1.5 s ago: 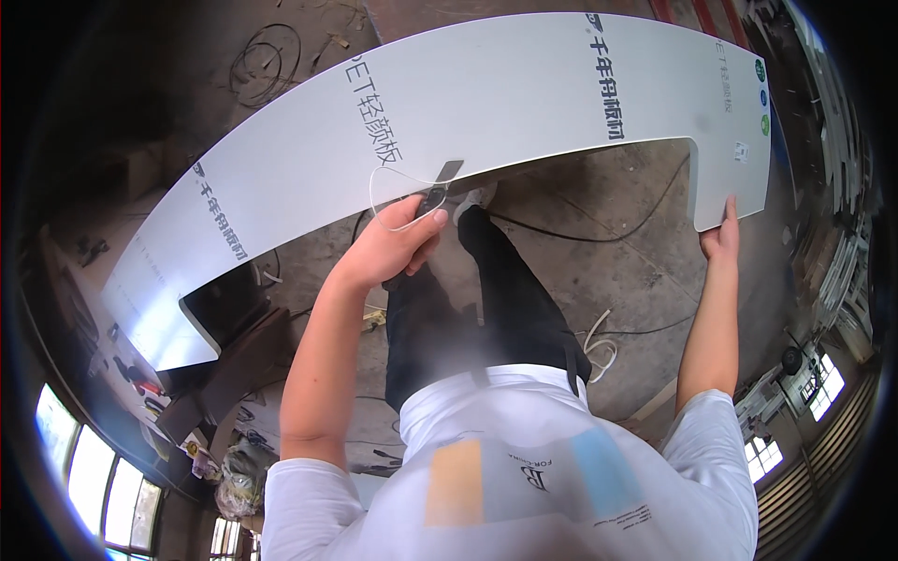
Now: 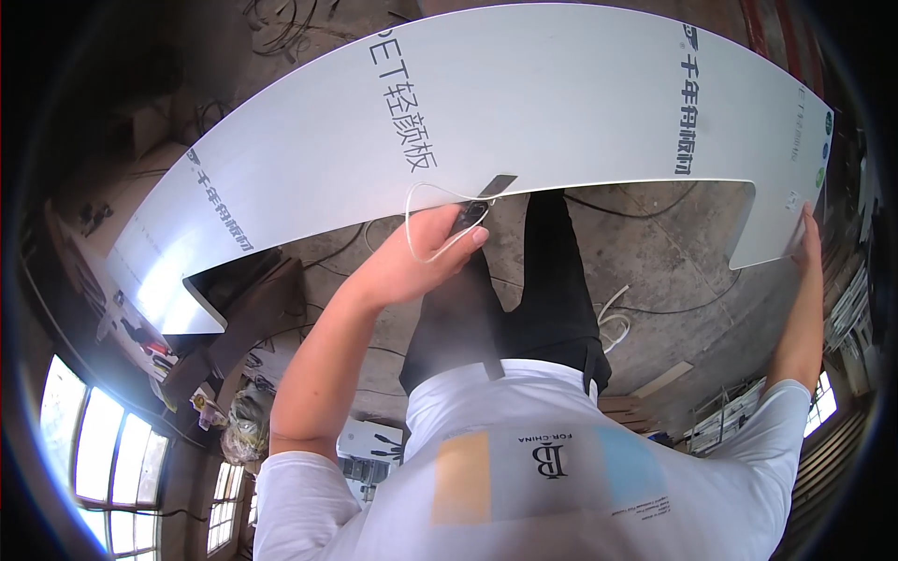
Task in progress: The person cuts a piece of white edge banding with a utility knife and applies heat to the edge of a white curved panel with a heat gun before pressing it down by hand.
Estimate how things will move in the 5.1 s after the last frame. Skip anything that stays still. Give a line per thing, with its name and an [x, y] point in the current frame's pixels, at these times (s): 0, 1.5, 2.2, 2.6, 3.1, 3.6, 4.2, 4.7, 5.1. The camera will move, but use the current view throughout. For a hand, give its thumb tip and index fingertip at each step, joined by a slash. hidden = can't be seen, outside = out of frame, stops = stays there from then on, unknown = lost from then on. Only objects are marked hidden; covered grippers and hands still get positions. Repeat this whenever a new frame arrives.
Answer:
black utility knife: [474, 210] [637, 188] [679, 185] [695, 184] [710, 184] [712, 184] [716, 191] [715, 198] [708, 204]
white edge banding strip: [438, 222] [659, 209] [695, 207] [710, 205] [721, 206] [721, 205] [719, 204] [719, 202] [715, 215]
left hand: [489, 227]/[463, 245] [650, 205]/[625, 224] [688, 203]/[665, 218] [703, 202]/[684, 216] [718, 203]/[698, 215] [718, 201]/[701, 214] [722, 208]/[700, 215] [716, 214]/[698, 217] [708, 219]/[692, 215]

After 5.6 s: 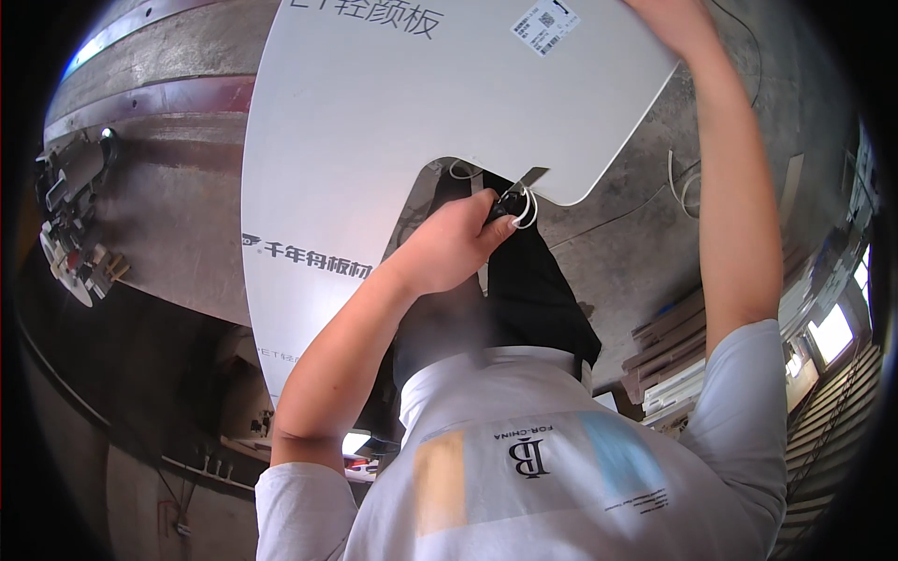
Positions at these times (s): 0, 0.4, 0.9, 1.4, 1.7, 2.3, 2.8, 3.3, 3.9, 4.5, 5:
black utility knife: [509, 202] [533, 212] [563, 214] [589, 198] [607, 170] [642, 121] [663, 89] [701, 51] [627, 168] [636, 150] [641, 107]
white edge banding strip: [523, 208] [543, 212] [568, 218] [590, 209] [611, 189] [649, 135] [676, 103] hidden hidden hidden hidden
left hand: [515, 218]/[490, 231] [538, 231]/[513, 237] [579, 227]/[556, 239] [604, 204]/[593, 221] [624, 182]/[617, 196] [663, 128]/[650, 156] [681, 98]/[672, 126] [712, 62]/[697, 75] [640, 180]/[625, 181] [651, 156]/[651, 170] [659, 115]/[656, 125]
right hand: outside outside outside outside outside outside outside outside [652, 58]/[641, 60] [654, 102]/[631, 94] [650, 94]/[643, 99]

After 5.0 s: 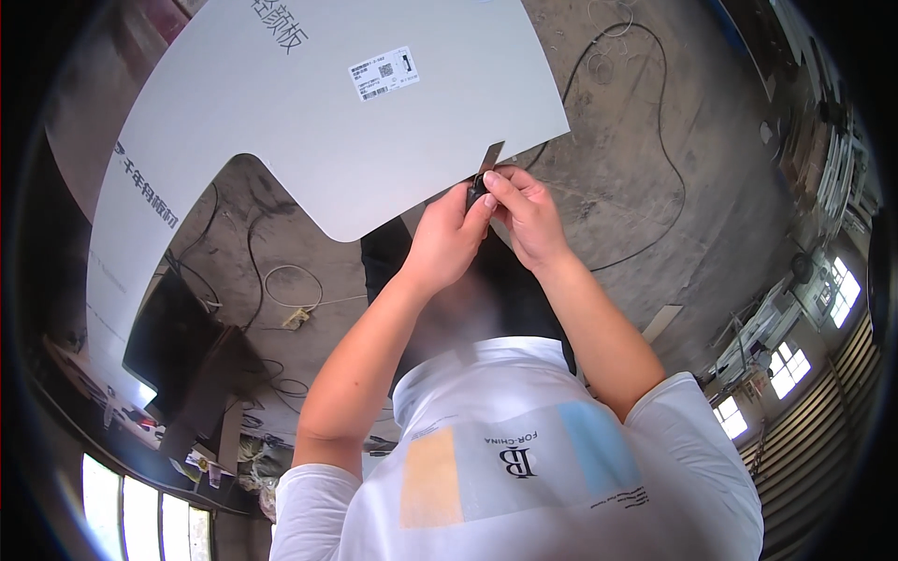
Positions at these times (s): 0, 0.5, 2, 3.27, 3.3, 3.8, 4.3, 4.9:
black utility knife: [478, 184] [482, 182] [487, 180] [534, 168] [536, 171] [468, 250] [322, 340] [180, 434]
left hand: [491, 197]/[488, 207] [493, 192]/[487, 207] [500, 190]/[494, 206] [541, 181]/[532, 193] [547, 185]/[537, 194] [487, 261]/[470, 268] [354, 329]/[355, 323] [199, 388]/[193, 360]
right hand: [492, 174]/[484, 178] [493, 171]/[487, 177] [499, 169]/[494, 175] [542, 161]/[534, 162] [548, 163]/[540, 164] [564, 175]/[557, 171] [481, 118]/[473, 120] [247, 368]/[239, 345]

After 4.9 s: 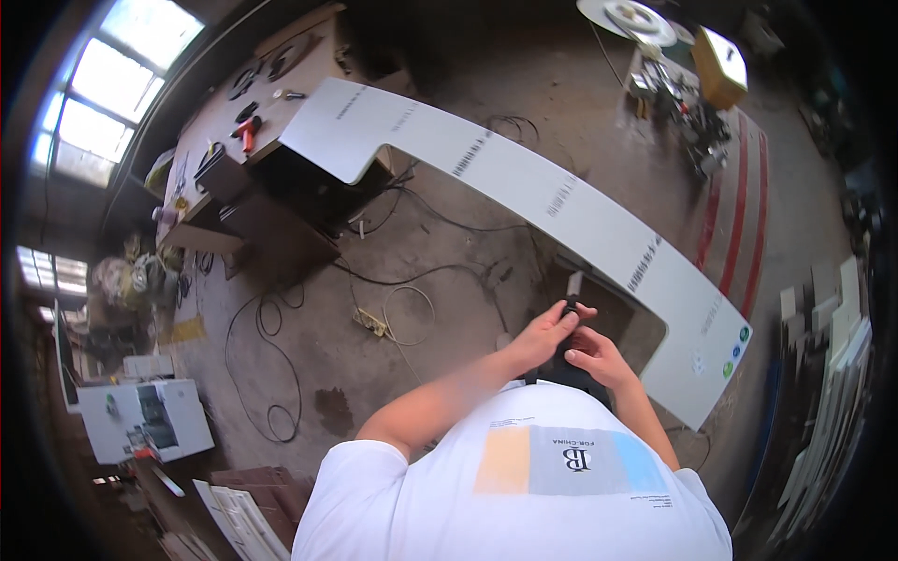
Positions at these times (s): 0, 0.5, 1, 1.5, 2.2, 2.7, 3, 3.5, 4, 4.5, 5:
black utility knife: [570, 304] [656, 224] [604, 179] [481, 191] [395, 155] [439, 175] [394, 151] [330, 120] [330, 120] [330, 120] hidden
orange heat gun: [248, 130] [248, 130] [248, 130] [248, 130] [248, 130] [248, 130] [248, 130] [248, 130] [249, 141] [235, 147] [293, 209]
blue and black work glove: [247, 111] [247, 111] [247, 111] [247, 111] [247, 111] [250, 113] [250, 99] [283, 135] [356, 166] [416, 133] [486, 150]
left hand: [574, 317]/[587, 310] [473, 295]/[474, 293] [378, 242]/[383, 242] [273, 152]/[267, 152] [257, 122]/[252, 123] [250, 120]/[249, 119] [248, 109]/[247, 106] [275, 139]/[277, 133] [258, 148]/[251, 152] [256, 150]/[252, 149] [318, 214]/[316, 215]
right hand: [574, 352]/[569, 337] [655, 236]/[665, 231] [607, 188]/[619, 175] [495, 206]/[504, 190] [409, 168]/[414, 156] [441, 183]/[452, 180] [352, 128]/[351, 117] [308, 149]/[306, 142] [374, 193]/[387, 191] [449, 160]/[462, 160] [527, 172]/[538, 175]

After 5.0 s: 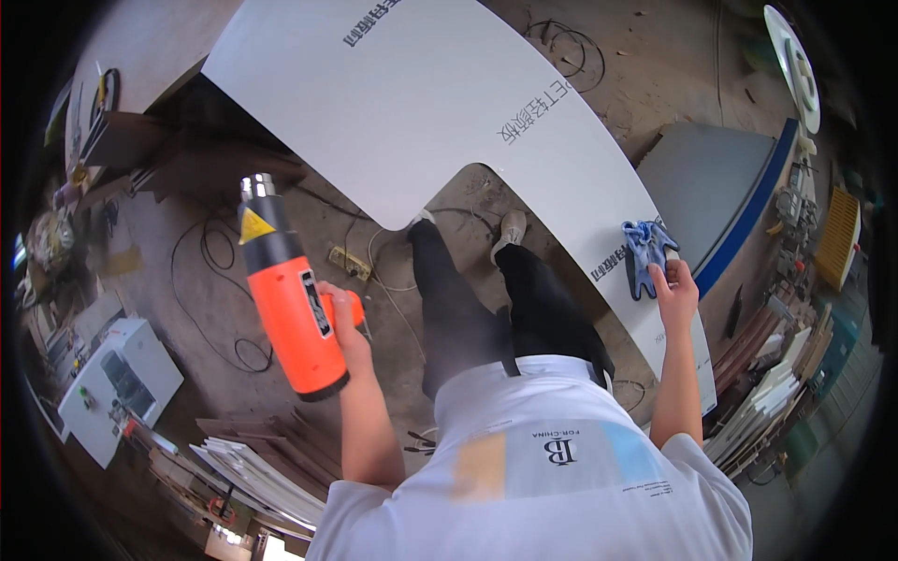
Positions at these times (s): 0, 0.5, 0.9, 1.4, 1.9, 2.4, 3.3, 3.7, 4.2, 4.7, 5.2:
orange heat gun: [292, 302] [463, 319] [505, 288] [503, 282] [507, 281] [507, 278] [516, 284] stops
left hand: [338, 290]/[330, 283] [473, 331]/[471, 313] [501, 311]/[507, 298] [514, 308]/[508, 285] [507, 306]/[509, 286] [494, 301]/[509, 283] [490, 301]/[514, 290] [493, 300]/[515, 289] [493, 303]/[512, 288] [523, 309]/[520, 294] [531, 313]/[522, 292]
right hand: [658, 264]/[665, 268] [693, 241]/[686, 259] [563, 166]/[585, 190] [559, 164]/[586, 190] [559, 164]/[583, 188] [558, 163]/[583, 187] [559, 162]/[582, 187] [559, 163]/[580, 185] [559, 164]/[577, 182] [557, 162]/[574, 180] unknown

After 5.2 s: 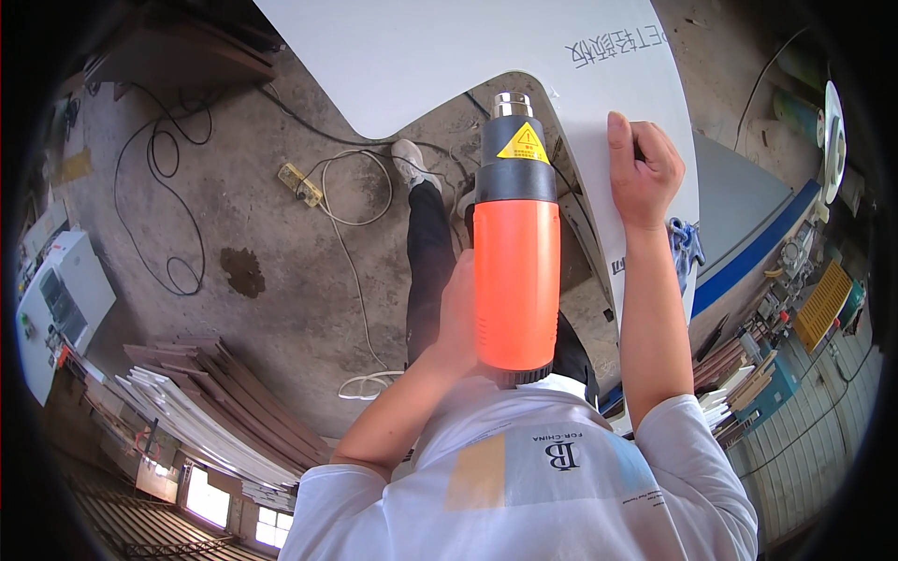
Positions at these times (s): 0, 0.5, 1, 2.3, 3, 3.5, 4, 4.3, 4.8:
orange heat gun: [516, 252] [362, 108] outside outside stops
left hand: [520, 290]/[512, 260] [393, 190]/[353, 131] outside [496, 83]/[518, 20] [508, 92]/[501, 36] [508, 90]/[504, 43] [497, 83]/[486, 38] [506, 81]/[498, 40] [499, 107]/[486, 76]

